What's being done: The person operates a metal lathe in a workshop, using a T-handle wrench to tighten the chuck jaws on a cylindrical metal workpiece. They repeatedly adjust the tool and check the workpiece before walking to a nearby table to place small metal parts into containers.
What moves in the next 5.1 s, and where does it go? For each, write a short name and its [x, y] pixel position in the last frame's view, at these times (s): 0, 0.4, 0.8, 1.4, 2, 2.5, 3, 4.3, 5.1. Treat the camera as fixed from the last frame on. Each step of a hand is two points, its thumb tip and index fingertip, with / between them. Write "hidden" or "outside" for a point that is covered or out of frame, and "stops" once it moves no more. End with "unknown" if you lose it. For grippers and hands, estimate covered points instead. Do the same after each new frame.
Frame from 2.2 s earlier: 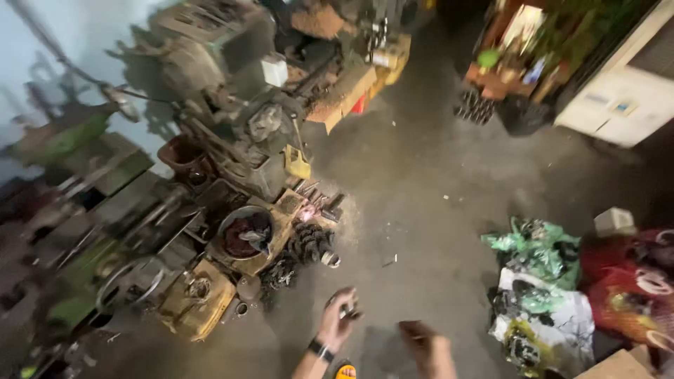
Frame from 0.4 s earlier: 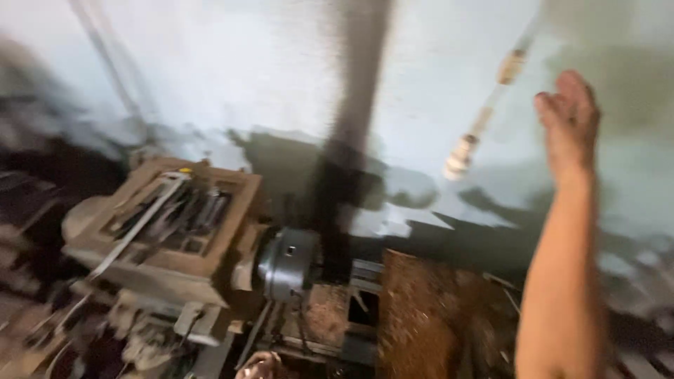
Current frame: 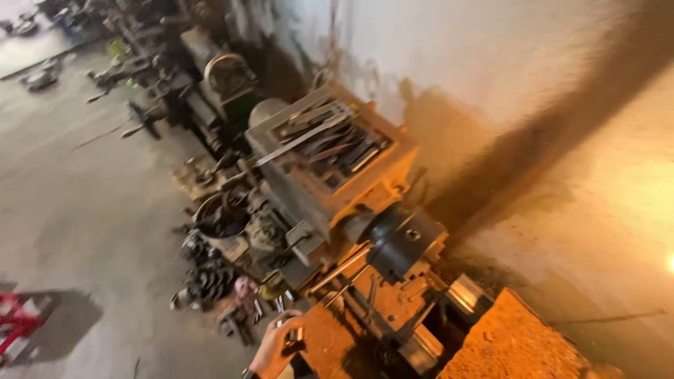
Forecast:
T-handle chuck wrench: [348, 286] [348, 286] [348, 286] [348, 286] [348, 286] [348, 286] [348, 286] [391, 213] [417, 232]
cylindrical steel workpiece: [294, 337] [341, 300] [314, 271] [260, 251] [272, 242] [285, 255] [298, 251] [427, 333] [398, 373]
short steel cylinder: hidden hidden [364, 295] [324, 166] [319, 156] stops
short steel cylinder: hidden hidden hidden [275, 256] [292, 256] [318, 165] stops
left hand: [298, 317]/[301, 316] [355, 304]/[359, 297] [327, 282]/[337, 279] [272, 254]/[279, 247] [283, 251]/[301, 239] [288, 256]/[297, 244] [295, 256]/[302, 245] [404, 193]/[391, 190] [420, 240]/[436, 219]
right hand: [626, 255]/[642, 224] [338, 325]/[349, 285] [369, 295]/[372, 287] [316, 168]/[323, 162] [276, 259]/[284, 238] [308, 164]/[318, 159] [323, 225]/[332, 219] [416, 325]/[417, 322] [390, 362]/[392, 360]

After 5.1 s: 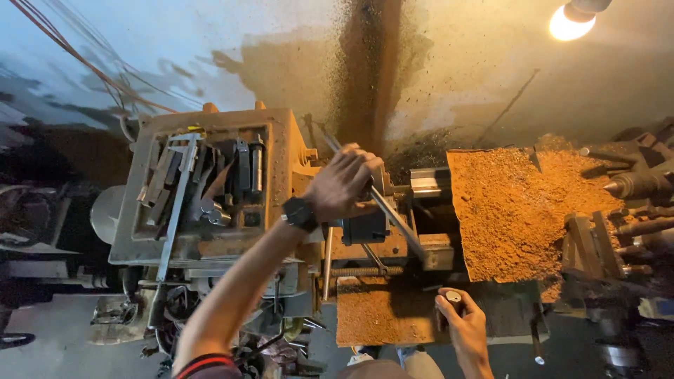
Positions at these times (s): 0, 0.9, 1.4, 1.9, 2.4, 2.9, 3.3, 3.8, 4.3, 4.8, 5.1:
T-handle chuck wrench: [371, 192] [371, 173] [348, 182] [361, 172] [349, 183] [345, 185] [342, 186] [355, 181] [346, 187] [360, 173] [357, 174]
cylindrical steel workpiece: [453, 298] [433, 266] [437, 262] [440, 237] [443, 209] [438, 216] [420, 197] [396, 192] stops
left hand: [380, 196]/[375, 167] [375, 282]/[383, 260] [328, 93]/[335, 83] [469, 220]/[458, 211] [280, 199]/[272, 172] [411, 90]/[407, 79] [269, 174]/[279, 171] [313, 237]/[315, 220] [416, 88]/[402, 100] [388, 277]/[383, 264] [389, 237]/[387, 219]
right hand: [441, 298]/[440, 294] [419, 272]/[418, 266] [426, 273]/[425, 259] [426, 234]/[424, 227] [429, 220]/[430, 209] [440, 220]/[427, 219] [416, 200]/[409, 199] [396, 197]/[391, 198] [388, 196]/[385, 199] [390, 197]/[387, 198] [442, 157]/[441, 150]

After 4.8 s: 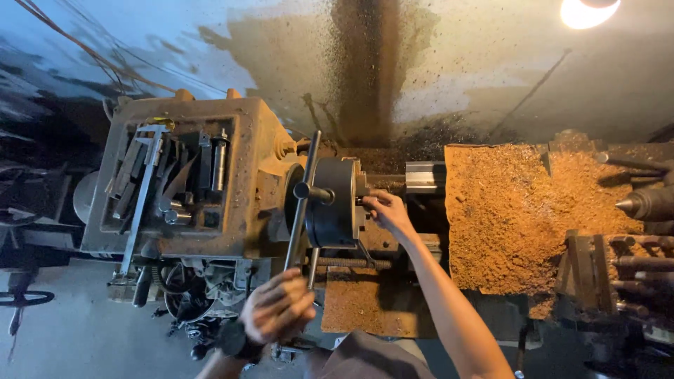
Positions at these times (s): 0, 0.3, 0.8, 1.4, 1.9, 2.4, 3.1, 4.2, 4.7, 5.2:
T-handle chuck wrench: [302, 191] [305, 188] [313, 187] [310, 227] [329, 260] [332, 266] stops
strip of sandpaper: [177, 182] [177, 182] [177, 182] [177, 182] [177, 182] [177, 182] [175, 179] hidden [398, 258] [387, 219]
left hand: [317, 311]/[313, 296] [328, 263]/[335, 240] [296, 243]/[283, 213] [312, 263]/[314, 240] [332, 282]/[326, 279] [354, 276]/[353, 269] [269, 329]/[272, 322] [254, 285]/[256, 291] [356, 302]/[347, 292] [382, 239]/[387, 240]
right hand: [367, 200]/[364, 201] [419, 164]/[422, 155] [318, 185]/[318, 144] [374, 223]/[374, 226] [381, 318]/[379, 312] unknown

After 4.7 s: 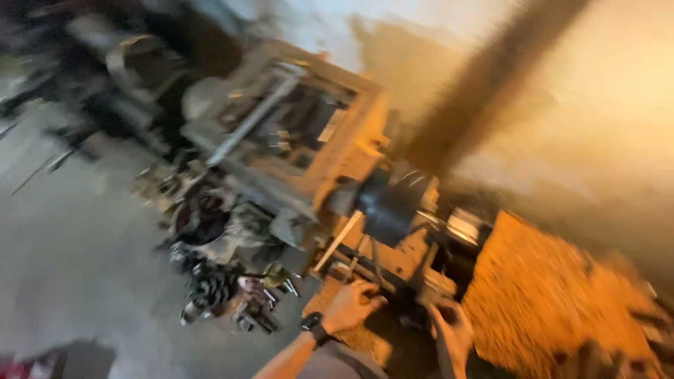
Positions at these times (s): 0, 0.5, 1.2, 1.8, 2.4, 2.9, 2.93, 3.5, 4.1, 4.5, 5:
strip of sandpaper: [423, 284] [434, 244] [429, 234] [428, 232] [426, 232] [426, 232] [426, 231] [425, 228] [425, 227] [392, 304] [325, 173]
left hand: [383, 297]/[373, 286] [424, 259]/[427, 262] [420, 241]/[424, 240] [421, 243]/[425, 240] [421, 245]/[426, 241] [424, 248]/[428, 248] [425, 250]/[429, 253] [308, 250]/[300, 247] [281, 247]/[276, 228] [362, 296]/[367, 291] [305, 151]/[318, 164]
right hand: [433, 311]/[438, 306] [449, 232]/[449, 229] [429, 231]/[433, 221] [431, 229]/[433, 216] [431, 228]/[434, 218] [433, 230]/[435, 224] [435, 231]/[434, 225] [440, 232]/[436, 226] [437, 230]/[438, 224] [406, 315]/[419, 289] [374, 302]/[413, 273]

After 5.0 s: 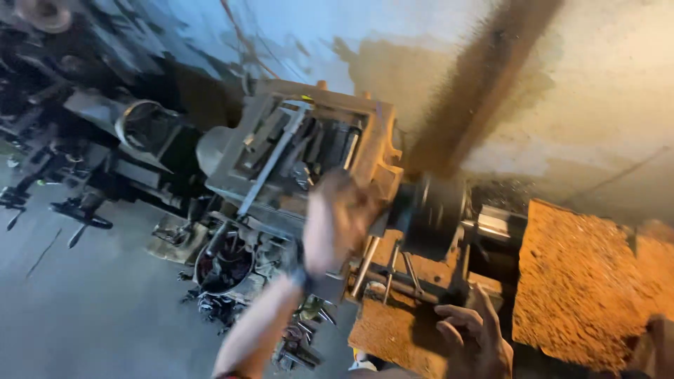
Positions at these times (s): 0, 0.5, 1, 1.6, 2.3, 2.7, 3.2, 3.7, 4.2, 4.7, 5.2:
T-handle chuck wrench: [391, 272] [391, 272] [390, 279] [345, 326] [458, 134] [459, 135] [442, 189] [453, 187] [454, 187] [455, 186] [461, 186]
cylindrical steel workpiece: [467, 221] [467, 221] [467, 221] [467, 221] [467, 221] [467, 221] [467, 221] [458, 229] [492, 241] [471, 228] [464, 225]
strip of sandpaper: [363, 200] [316, 142] [310, 149] stops
left hand: [347, 185]/[362, 194] [314, 164]/[306, 149] [396, 288]/[386, 297] [359, 319]/[352, 317] [476, 123]/[459, 128] [483, 147]/[455, 127] [463, 188]/[434, 181] [480, 182]/[451, 184] [481, 183]/[453, 189] [483, 183]/[455, 187] [488, 184]/[459, 185]
right hand: [446, 323]/[478, 285] [417, 302]/[426, 273] [429, 319]/[431, 304] [463, 294]/[462, 283] [514, 331]/[513, 318] [519, 326]/[517, 313] [567, 179]/[574, 169] [462, 236]/[459, 226] [494, 245]/[490, 236] [477, 233]/[472, 226] [473, 230]/[466, 224]

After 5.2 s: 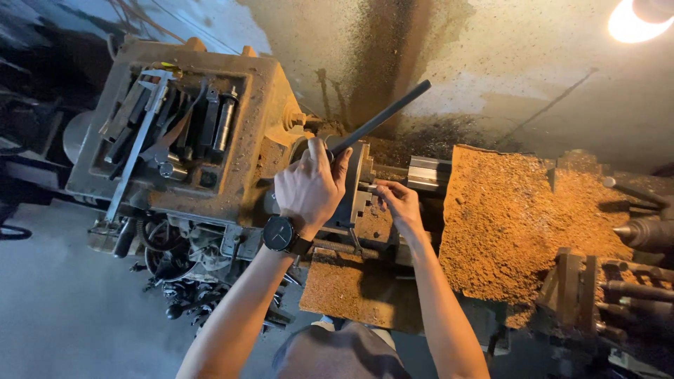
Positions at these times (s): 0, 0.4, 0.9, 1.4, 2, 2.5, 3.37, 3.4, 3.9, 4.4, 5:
T-handle chuck wrench: [330, 154] [335, 155] [317, 172] [314, 256] [331, 226] [321, 246] stops
strip of sandpaper: [177, 130] [177, 130] [177, 130] [177, 130] [177, 130] [177, 130] [411, 211] [421, 216] [396, 221] [380, 195] [382, 196]
left hand: [348, 150]/[319, 155] [350, 155]/[320, 151] [334, 177]/[325, 158] [316, 257]/[314, 250] [335, 237]/[331, 237] [296, 284]/[299, 276] [251, 266]/[245, 275] [254, 266]/[247, 275] [392, 257]/[398, 241] [377, 209]/[383, 203] [377, 208]/[382, 206]
right hand: [380, 189]/[376, 183] [377, 183]/[379, 175] [305, 232]/[297, 236] [345, 293]/[348, 285] [351, 325]/[357, 302] [267, 234]/[262, 223] [397, 220]/[396, 218] [407, 229]/[407, 226] [405, 215]/[407, 210] [380, 196]/[382, 177] [377, 200]/[377, 186]

